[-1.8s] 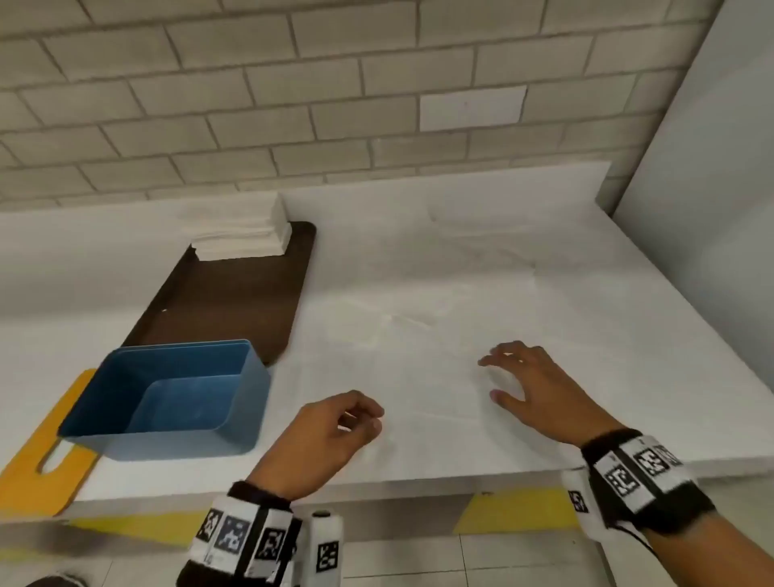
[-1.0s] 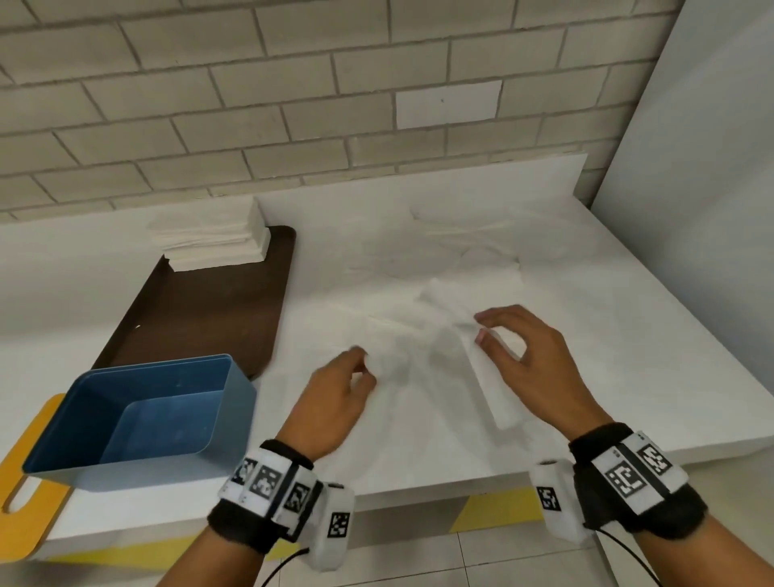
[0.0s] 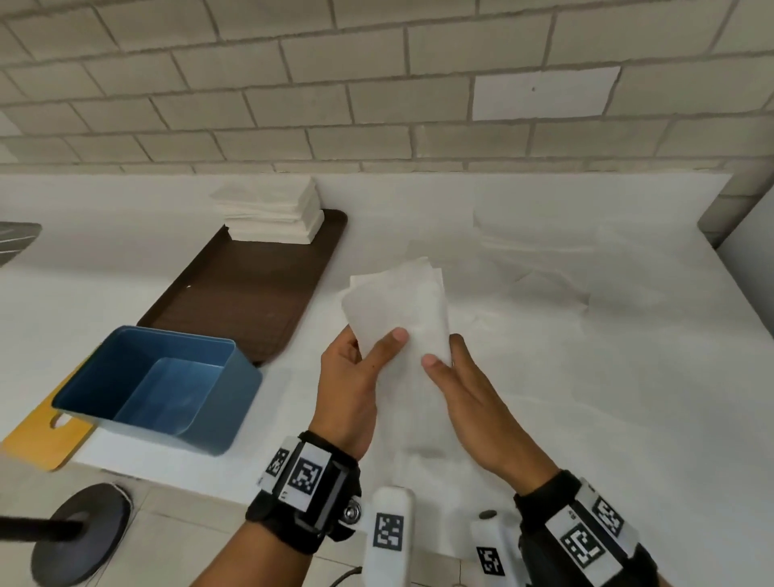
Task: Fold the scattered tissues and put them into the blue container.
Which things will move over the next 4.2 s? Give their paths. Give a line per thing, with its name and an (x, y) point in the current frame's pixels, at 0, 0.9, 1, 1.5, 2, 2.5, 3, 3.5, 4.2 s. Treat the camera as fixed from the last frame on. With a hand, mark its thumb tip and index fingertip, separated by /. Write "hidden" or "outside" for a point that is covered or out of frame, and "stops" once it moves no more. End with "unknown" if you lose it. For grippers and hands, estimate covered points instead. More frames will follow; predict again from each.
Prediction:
white tissue: (402, 339) (361, 349) (342, 330) (105, 355) (152, 393) (177, 398) stops
white tissue: hidden hidden hidden hidden hidden hidden (500, 368) (535, 322) (476, 358)
left hand: (401, 335)/(404, 320) (374, 358)/(367, 337) (361, 342)/(351, 318) (66, 328)/(54, 310) (117, 367)/(128, 343) (132, 373)/(144, 355) (446, 354)/(458, 358) (531, 348)/(520, 318) (469, 336)/(478, 328)
right hand: (424, 354)/(417, 348) (396, 382)/(398, 353) (387, 367)/(382, 345) (180, 347)/(164, 335) (201, 394)/(184, 371) (266, 333)/(250, 310) (551, 380)/(537, 353) (538, 351)/(522, 337) (607, 333)/(611, 303)

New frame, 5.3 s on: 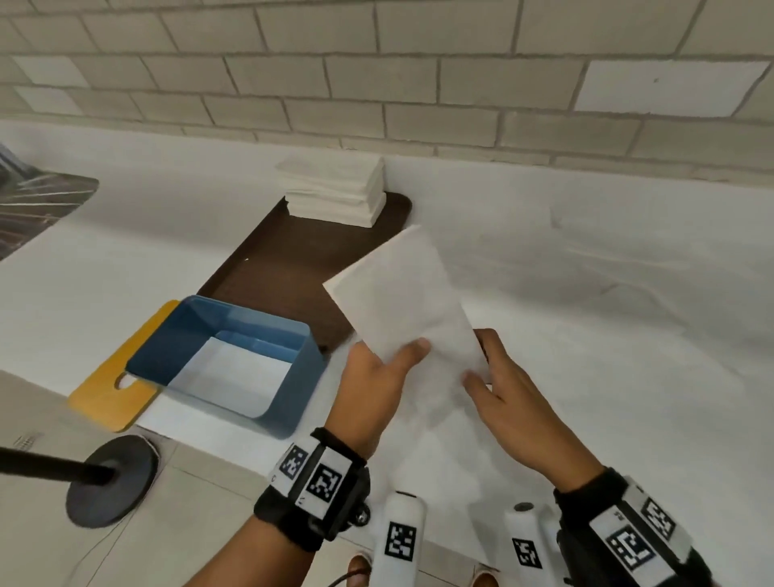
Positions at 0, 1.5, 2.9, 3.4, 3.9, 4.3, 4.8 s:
white tissue: (408, 315) (231, 375) stops
white tissue: (408, 315) (231, 375) stops
white tissue: hidden hidden (767, 348) outside (662, 338) (619, 371) (537, 367)
left hand: (420, 342)/(422, 319) (199, 349)/(209, 356) (596, 395)/(571, 371) (614, 354)/(593, 355) (612, 392)/(613, 376) (642, 335)/(637, 325) (525, 339)/(524, 324)
right hand: (465, 368)/(450, 339) (468, 358)/(459, 342) outside outside (713, 325)/(698, 322) (661, 325)/(661, 325) (577, 340)/(570, 355)

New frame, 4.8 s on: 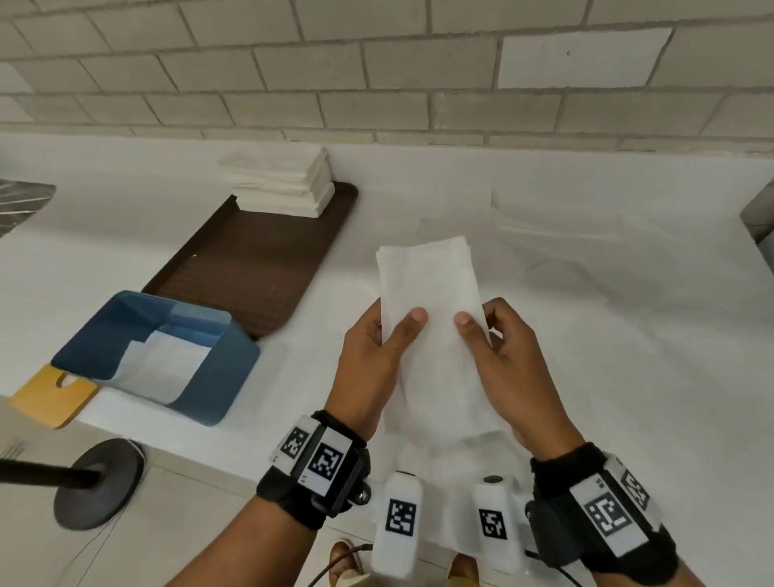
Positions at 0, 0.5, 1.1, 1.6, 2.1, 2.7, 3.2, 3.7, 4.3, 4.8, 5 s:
white tissue: (435, 339) (375, 334) (120, 294) (151, 370) stops
white tissue: hidden hidden hidden hidden hidden (509, 341) (319, 357) (391, 392) (300, 302) (352, 346) (438, 360)
left hand: (418, 312)/(424, 298) (369, 335)/(359, 305) (80, 275)/(39, 245) (135, 346)/(145, 330) (137, 298)/(156, 281) (540, 366)/(539, 388) (326, 331)/(332, 316) (392, 370)/(408, 367) (311, 283)/(271, 223) (366, 365)/(373, 332) (432, 389)/(436, 375)
right hand: (463, 309)/(463, 325) (402, 338)/(394, 305) (207, 303)/(184, 283) (177, 348)/(179, 345) (496, 397)/(501, 362) (507, 383)/(500, 367) (465, 413)/(458, 368) (439, 363)/(425, 355) (455, 403)/(444, 375) (471, 314)/(448, 322) (411, 299)/(397, 297)

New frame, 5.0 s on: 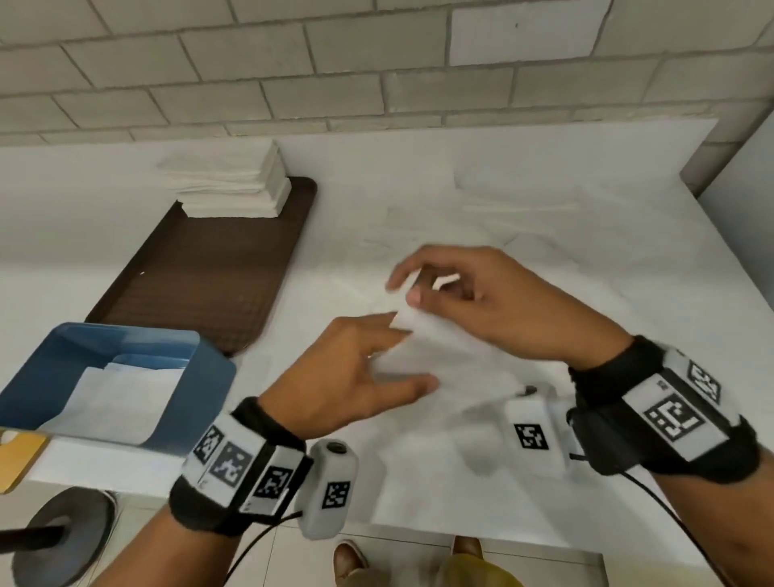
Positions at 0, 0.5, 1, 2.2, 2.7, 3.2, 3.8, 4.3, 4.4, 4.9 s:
white tissue: (441, 351) (379, 357) (333, 330) (136, 412) (129, 399) stops
white tissue: hidden hidden hidden hidden hidden (582, 404) (414, 364) (438, 397) (467, 425) (422, 349)
left hand: (437, 381)/(437, 366) (365, 330)/(370, 313) (334, 344)/(337, 331) (114, 396)/(125, 408) (200, 303)/(219, 301) (586, 403)/(552, 400) (396, 349)/(415, 339) (420, 372)/(440, 366) (448, 358)/(477, 378) (415, 360)/(417, 337)
right hand: (405, 292)/(390, 291) (387, 337)/(392, 278) (366, 337)/(351, 295) (99, 377)/(84, 354) (568, 436)/(578, 384) (602, 394)/(595, 377) (538, 398)/(546, 349) (558, 388)/(541, 354) (507, 409)/(485, 369) (433, 351)/(436, 330)

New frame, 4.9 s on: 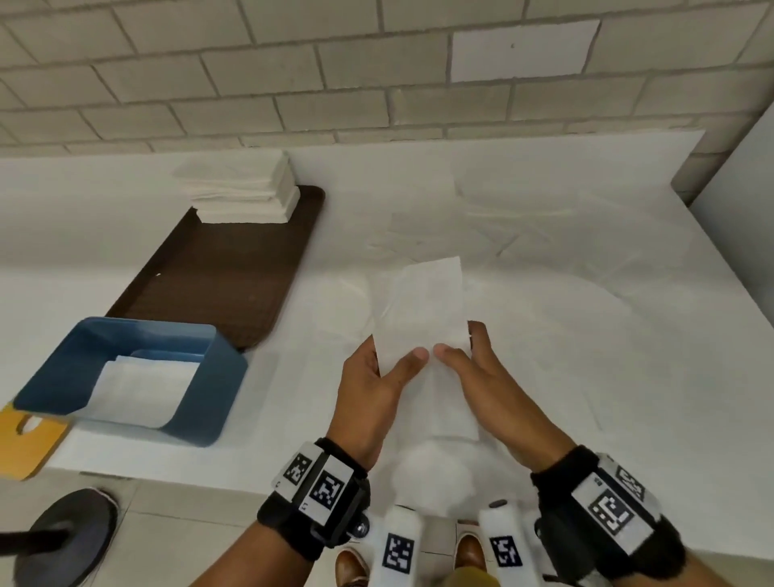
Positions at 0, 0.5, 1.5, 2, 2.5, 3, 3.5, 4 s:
white tissue: (426, 339) (356, 333) (117, 389) (154, 398) hidden hidden hidden (148, 393)
white tissue: hidden hidden hidden hidden hidden (573, 407) (568, 400) (425, 383)
left hand: (419, 349)/(420, 328) (366, 363)/(366, 339) (63, 377)/(78, 319) (120, 383)/(149, 373) (241, 348)/(266, 330) (514, 388)/(522, 388) (583, 347)/(588, 389) (403, 341)/(417, 338)
right hand: (436, 339)/(439, 321) (383, 356)/(368, 331) (174, 367)/(148, 360) (122, 354)/(73, 328) (553, 422)/(543, 375) (587, 413)/(592, 370) (581, 405)/(569, 392) (553, 423)/(550, 403)

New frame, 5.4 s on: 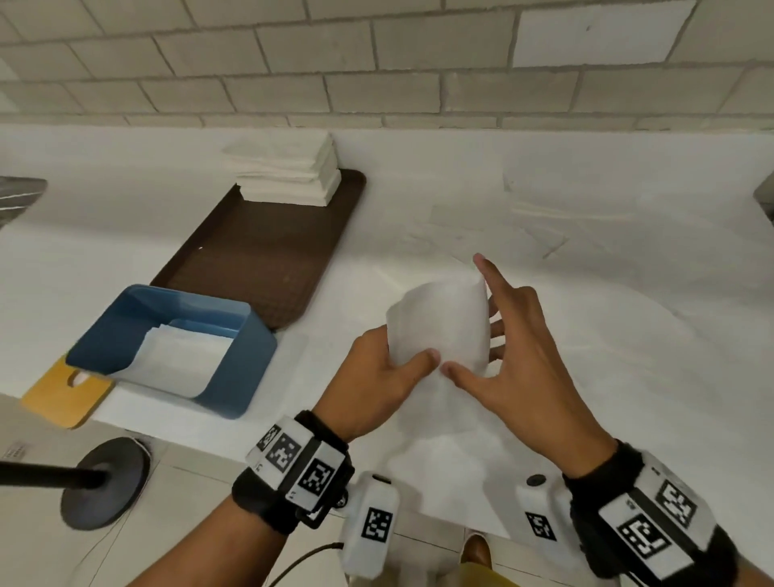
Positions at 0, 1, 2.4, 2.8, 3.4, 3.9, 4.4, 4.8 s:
white tissue: (438, 333) (133, 295) (191, 357) stops
white tissue: hidden hidden hidden (599, 465) (654, 350) (580, 331) (579, 313) (535, 255)
left hand: (439, 349)/(436, 338) (109, 281)/(98, 252) (376, 381)/(412, 355) (467, 430)/(478, 418) (573, 278)/(596, 278) (557, 307)/(547, 281) (564, 323)/(562, 305) (532, 280)/(535, 258)
right hand: (439, 365)/(484, 255) (213, 305)/(182, 260) (571, 504)/(565, 456) (644, 480)/(615, 471) (691, 271)/(650, 324) (611, 252)/(602, 246) (609, 313)/(613, 280) (545, 302)/(544, 261)

